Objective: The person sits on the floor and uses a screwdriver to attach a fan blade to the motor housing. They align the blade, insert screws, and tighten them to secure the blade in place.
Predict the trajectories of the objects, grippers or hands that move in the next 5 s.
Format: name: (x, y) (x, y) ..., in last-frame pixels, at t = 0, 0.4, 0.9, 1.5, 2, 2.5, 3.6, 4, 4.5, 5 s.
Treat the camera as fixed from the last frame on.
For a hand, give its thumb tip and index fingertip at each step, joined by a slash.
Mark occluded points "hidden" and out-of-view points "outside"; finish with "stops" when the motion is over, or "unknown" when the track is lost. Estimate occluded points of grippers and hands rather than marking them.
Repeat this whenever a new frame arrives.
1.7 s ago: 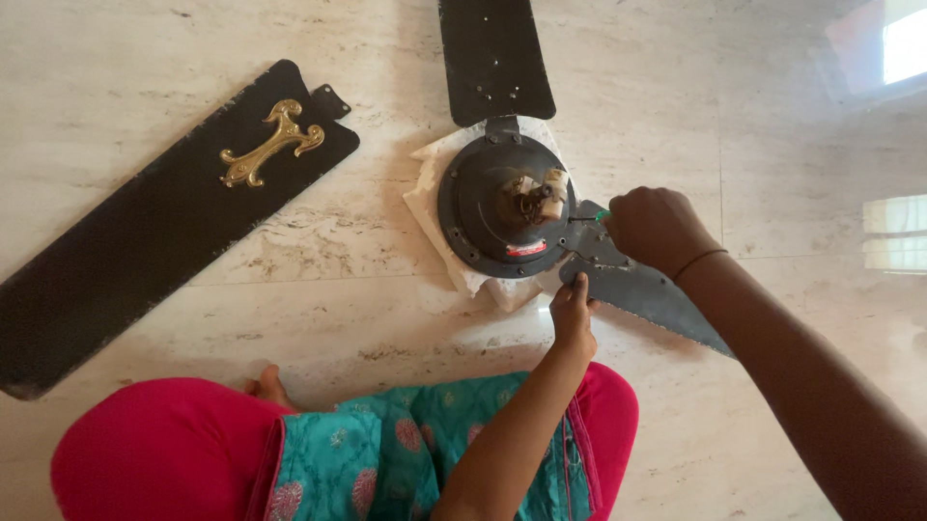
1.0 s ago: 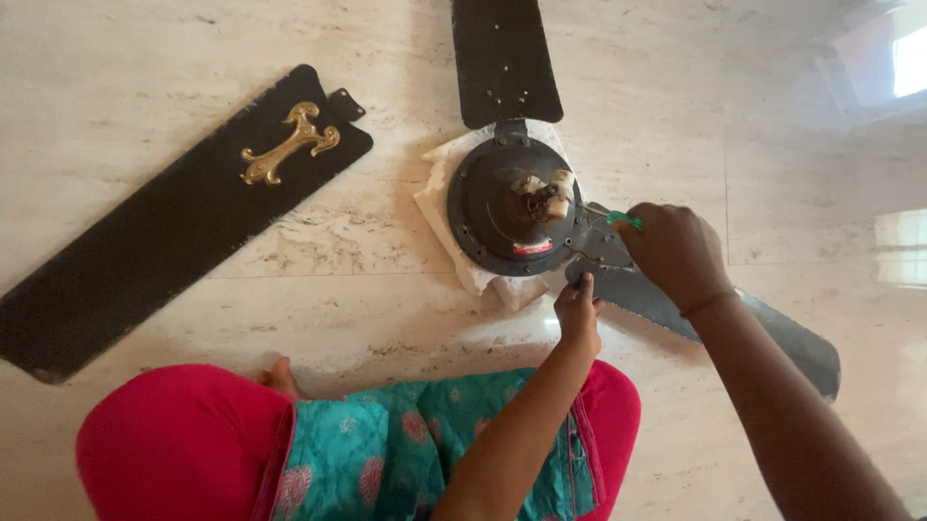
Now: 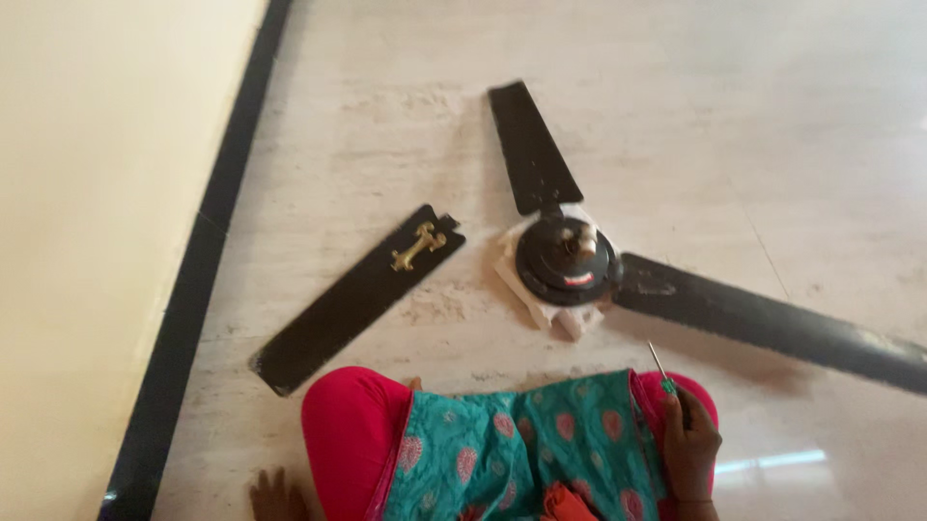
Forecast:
green-handled screwdriver: (666, 381) (672, 373) (660, 355) (662, 357) (670, 354) (544, 423) (501, 382) (494, 365) (511, 348) (511, 349)
plain black fan blade: (775, 324) (775, 324) (775, 324) (775, 324) (775, 324) (775, 324) (775, 324) (775, 324) (749, 310) (745, 307)
left hand: (278, 454)/(260, 447) (296, 468)/(284, 456) (282, 494)/(282, 469) (273, 504)/(274, 477) outside (480, 374)/(503, 375) (502, 338)/(515, 332) (503, 327)/(501, 329) (536, 309)/(525, 300) (534, 308)/(526, 299)
right hand: (670, 395)/(674, 384) (678, 388)/(679, 379) (665, 369)/(667, 361) (669, 370)/(672, 365) (682, 372)/(674, 360) (537, 419)/(539, 409) (562, 330)/(560, 321) (725, 339)/(714, 339) (713, 340)/(712, 340) (714, 333)/(711, 334)

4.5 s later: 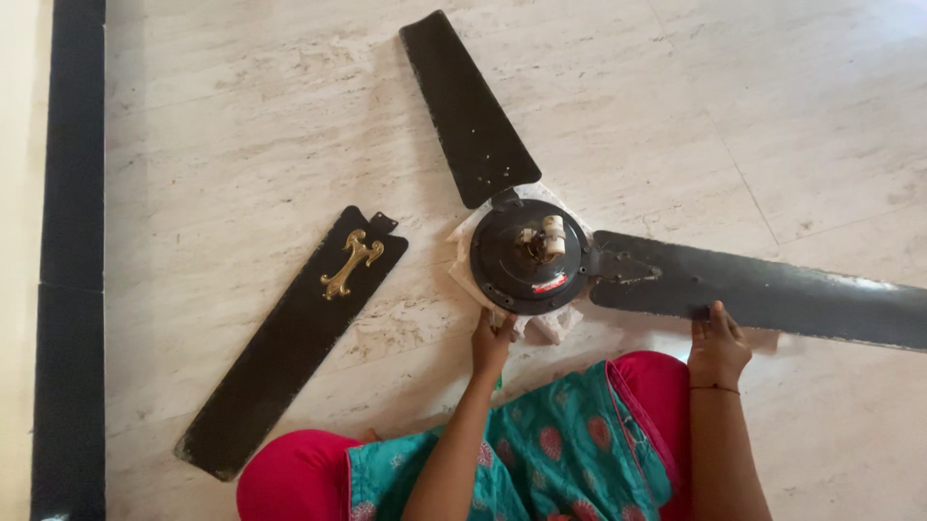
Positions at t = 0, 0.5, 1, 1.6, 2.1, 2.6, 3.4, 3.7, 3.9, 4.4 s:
green-handled screwdriver: (497, 365) (497, 367) (489, 305) (490, 306) (488, 303) (490, 303) (375, 388) (381, 381) stops
plain black fan blade: (763, 294) (758, 287) (737, 283) (739, 285) (745, 282) (758, 277) (761, 289) stops
left hand: (515, 316)/(501, 303) (513, 315)/(502, 303) (514, 293)/(471, 276) (512, 296)/(475, 272) (511, 294)/(474, 274) (514, 294)/(480, 274) (361, 336)/(369, 327) (367, 326)/(375, 320) (362, 325)/(370, 320) (359, 326)/(369, 319)
right hand: (719, 308)/(718, 307) (719, 301)/(715, 300) (669, 297)/(660, 296) (644, 292)/(637, 292) (642, 289)/(637, 290) (646, 286)/(637, 288) (602, 270)/(596, 264) (599, 269)/(594, 269) (594, 262)/(591, 254) (590, 265)/(587, 265)

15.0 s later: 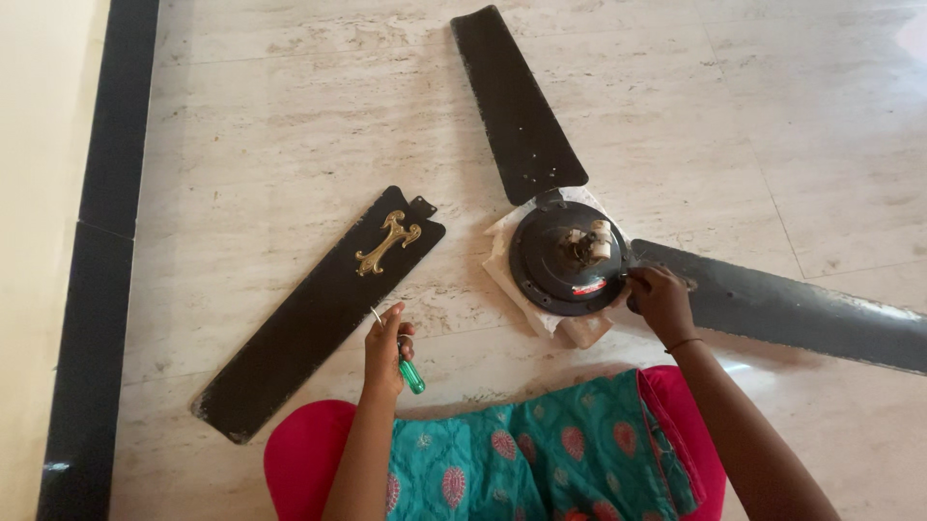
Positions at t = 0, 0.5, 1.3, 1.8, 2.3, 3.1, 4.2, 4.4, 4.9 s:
green-handled screwdriver: (404, 362) (408, 365) (522, 300) (519, 303) (480, 367) (417, 367) stops
left hand: (396, 310)/(404, 305) (399, 311)/(408, 307) (545, 293)/(508, 273) (538, 295)/(503, 272) (503, 316)/(487, 299) (419, 318)/(423, 310) stops
right hand: (633, 281)/(633, 271) (632, 278)/(629, 273) (760, 333)/(753, 328) (761, 326)/(753, 324) (739, 333)/(734, 331) (626, 281)/(624, 276) (629, 284)/(621, 277) (630, 287)/(624, 281) (631, 294)/(622, 283)

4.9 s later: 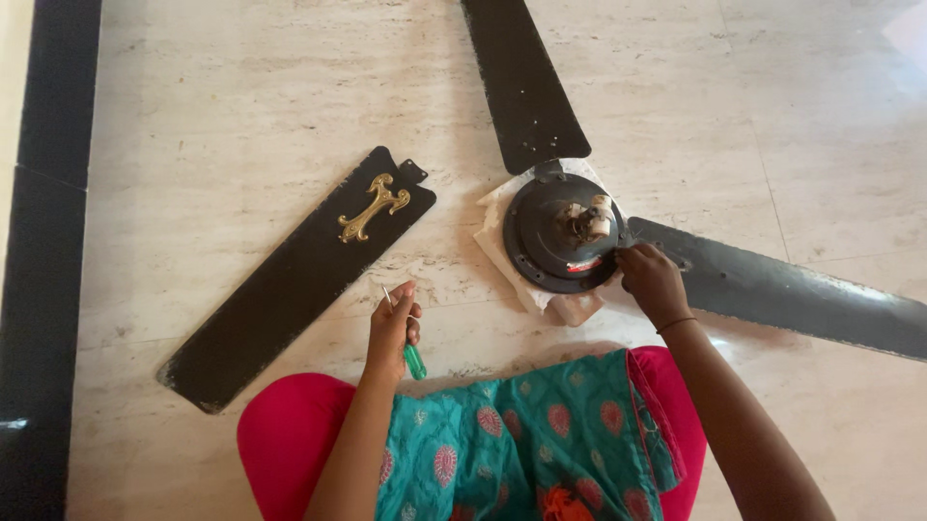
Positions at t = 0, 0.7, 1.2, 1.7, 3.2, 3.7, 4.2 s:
right hand: (626, 274)/(618, 262) (622, 275)/(617, 264) (622, 271)/(614, 264) (614, 250)/(614, 245) (630, 255)/(624, 247) (626, 259)/(622, 254) (621, 258)/(618, 257)

